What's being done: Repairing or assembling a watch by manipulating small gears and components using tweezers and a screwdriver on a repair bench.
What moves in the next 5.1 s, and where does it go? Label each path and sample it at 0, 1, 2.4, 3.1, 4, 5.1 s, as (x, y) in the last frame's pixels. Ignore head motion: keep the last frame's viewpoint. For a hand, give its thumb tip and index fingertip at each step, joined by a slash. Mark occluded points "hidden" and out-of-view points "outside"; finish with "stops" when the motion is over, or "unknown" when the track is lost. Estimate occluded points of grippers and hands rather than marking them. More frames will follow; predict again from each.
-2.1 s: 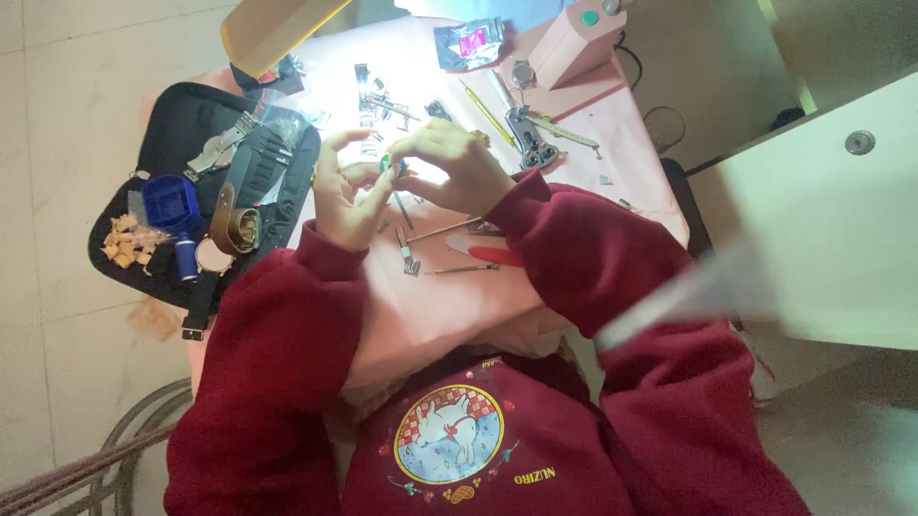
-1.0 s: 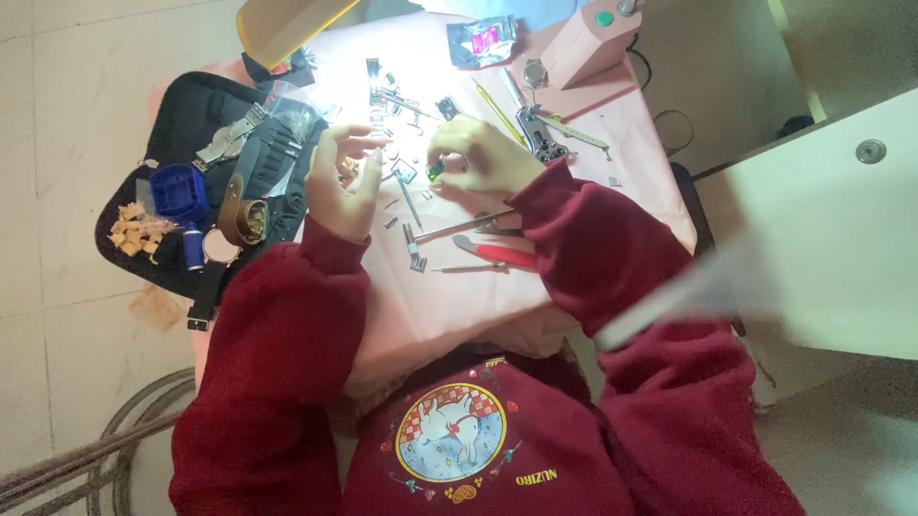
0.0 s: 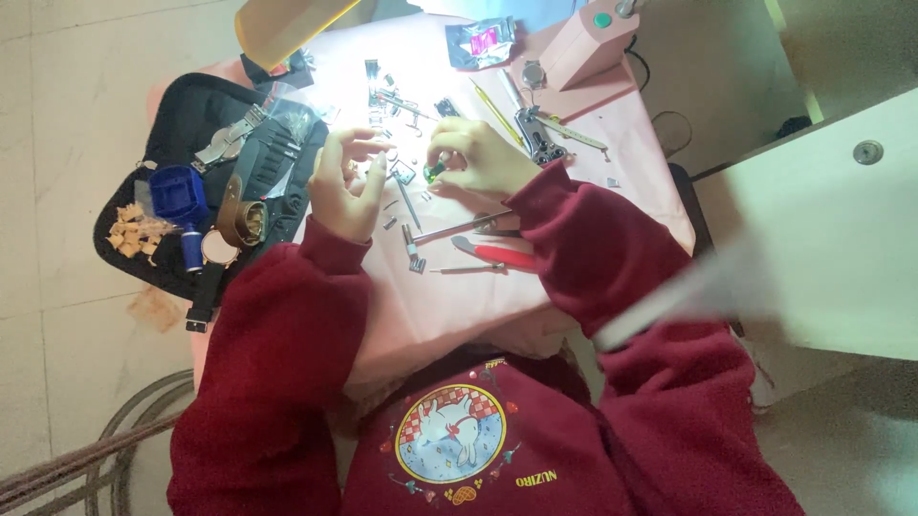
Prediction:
small foil pouch with pink label: (480, 43) (480, 43) (418, 180) (448, 218) hidden hidden
left hand: (385, 157)/(380, 134) (382, 164)/(383, 145) (449, 218)/(412, 163) (441, 231)/(413, 188) (415, 212)/(372, 148) (409, 195)/(377, 155)
right hand: (434, 184)/(431, 166) (483, 10)/(525, 2) (422, 192)/(408, 160) (426, 233)/(432, 200) unknown

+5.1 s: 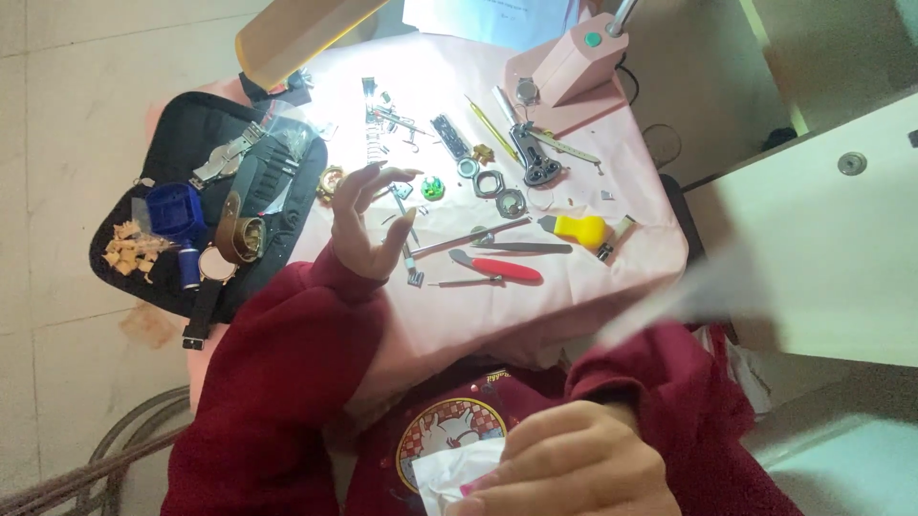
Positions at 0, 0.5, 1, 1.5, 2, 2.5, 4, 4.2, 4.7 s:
small foil pouch with pink label: hidden (487, 132) (504, 90) (509, 75) (517, 53) stops
dark metal tweezers: (522, 247) (522, 247) (522, 247) (522, 247) (522, 247) (522, 247) (518, 245) (512, 249) (553, 232)
left hand: (407, 207)/(376, 169) (395, 195)/(363, 157) (398, 192)/(368, 154) (396, 190)/(365, 153) (410, 180)/(408, 159) (434, 211)/(439, 179) (424, 223)/(438, 178) (426, 223)/(438, 180) (435, 223)/(440, 186)

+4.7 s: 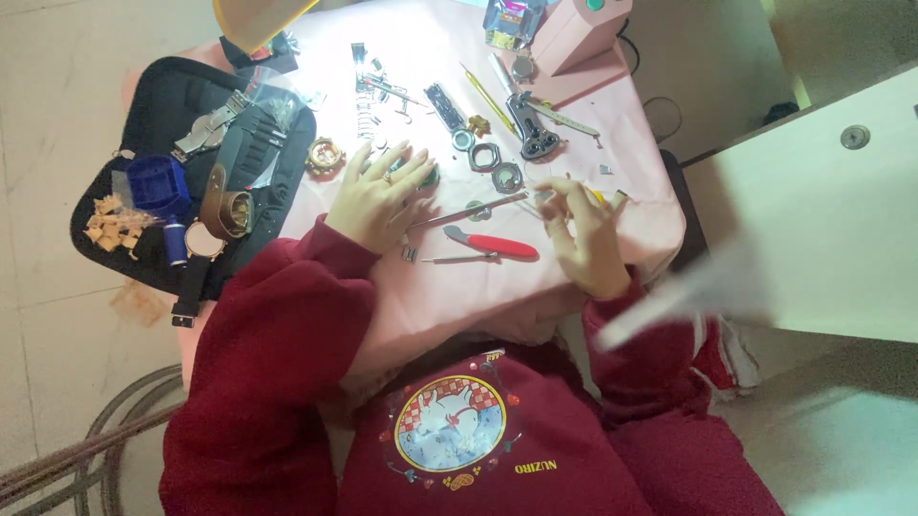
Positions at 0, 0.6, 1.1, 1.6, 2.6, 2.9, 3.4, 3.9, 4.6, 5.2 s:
dark metal tweezers: (552, 209) (479, 73) (471, 94) (456, 129) stops
left hand: (430, 201)/(435, 162) (371, 149)/(370, 121) (401, 173)/(380, 163) (399, 177)/(387, 154) (404, 177)/(373, 166) (410, 182)/(379, 182) (402, 182)/(383, 186) (394, 185)/(384, 188) (392, 184)/(384, 187) (388, 180)/(382, 184)
right hand: (539, 203)/(533, 190) (475, 63)/(510, 45) (445, 89)/(463, 85) (428, 133)/(429, 114) (429, 141)/(428, 124) stops

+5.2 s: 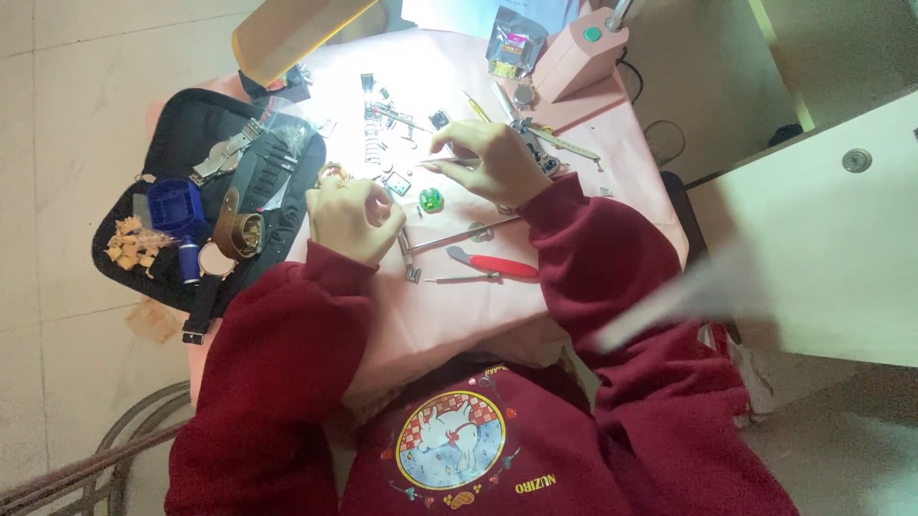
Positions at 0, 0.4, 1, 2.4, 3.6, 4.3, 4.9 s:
dark metal tweezers: (458, 161) (458, 160) (458, 160) (453, 143) (455, 156) stops
left hand: (392, 202)/(387, 206) (386, 199)/(383, 202) (391, 198)/(379, 172) (391, 194)/(401, 163) (405, 201)/(412, 171) stops
right hand: (433, 166)/(430, 152) (433, 165)/(430, 152) (432, 166)/(430, 149) (423, 146)/(426, 129) (426, 154)/(415, 140) stops

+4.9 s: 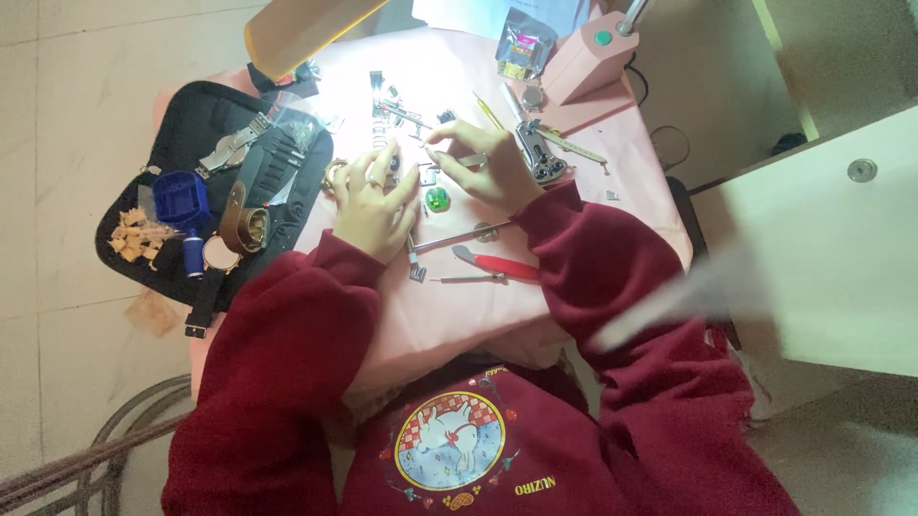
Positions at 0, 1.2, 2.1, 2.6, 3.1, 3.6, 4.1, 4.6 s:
dark metal tweezers: (462, 158) (462, 161) (462, 163) (466, 158) (465, 168) (468, 179) (462, 176) (457, 175)
left hand: (415, 201)/(420, 170) (416, 201)/(419, 169) (419, 199)/(418, 166) (422, 200)/(419, 167) (424, 194)/(423, 174) (429, 202)/(425, 200) (424, 198)/(415, 204) (421, 193)/(409, 199)
right hand: (434, 155)/(423, 141) (433, 160)/(422, 145) (425, 159)/(418, 148) (429, 156)/(422, 145) (425, 163)/(421, 154) (423, 187)/(417, 177) (428, 183)/(423, 140) (429, 178)/(433, 162)

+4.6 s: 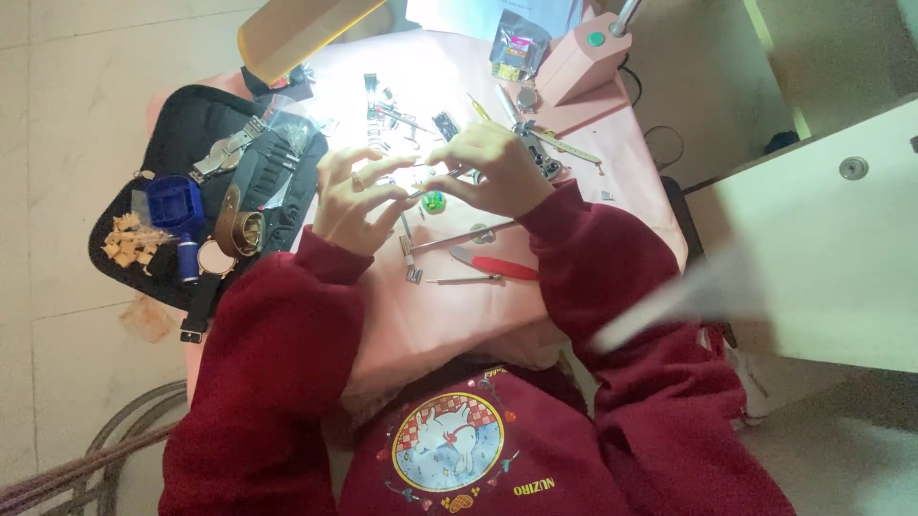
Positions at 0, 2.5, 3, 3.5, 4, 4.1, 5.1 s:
dark metal tweezers: (452, 176) (449, 166) (448, 166) (447, 163) (447, 159) (447, 158) (424, 186)

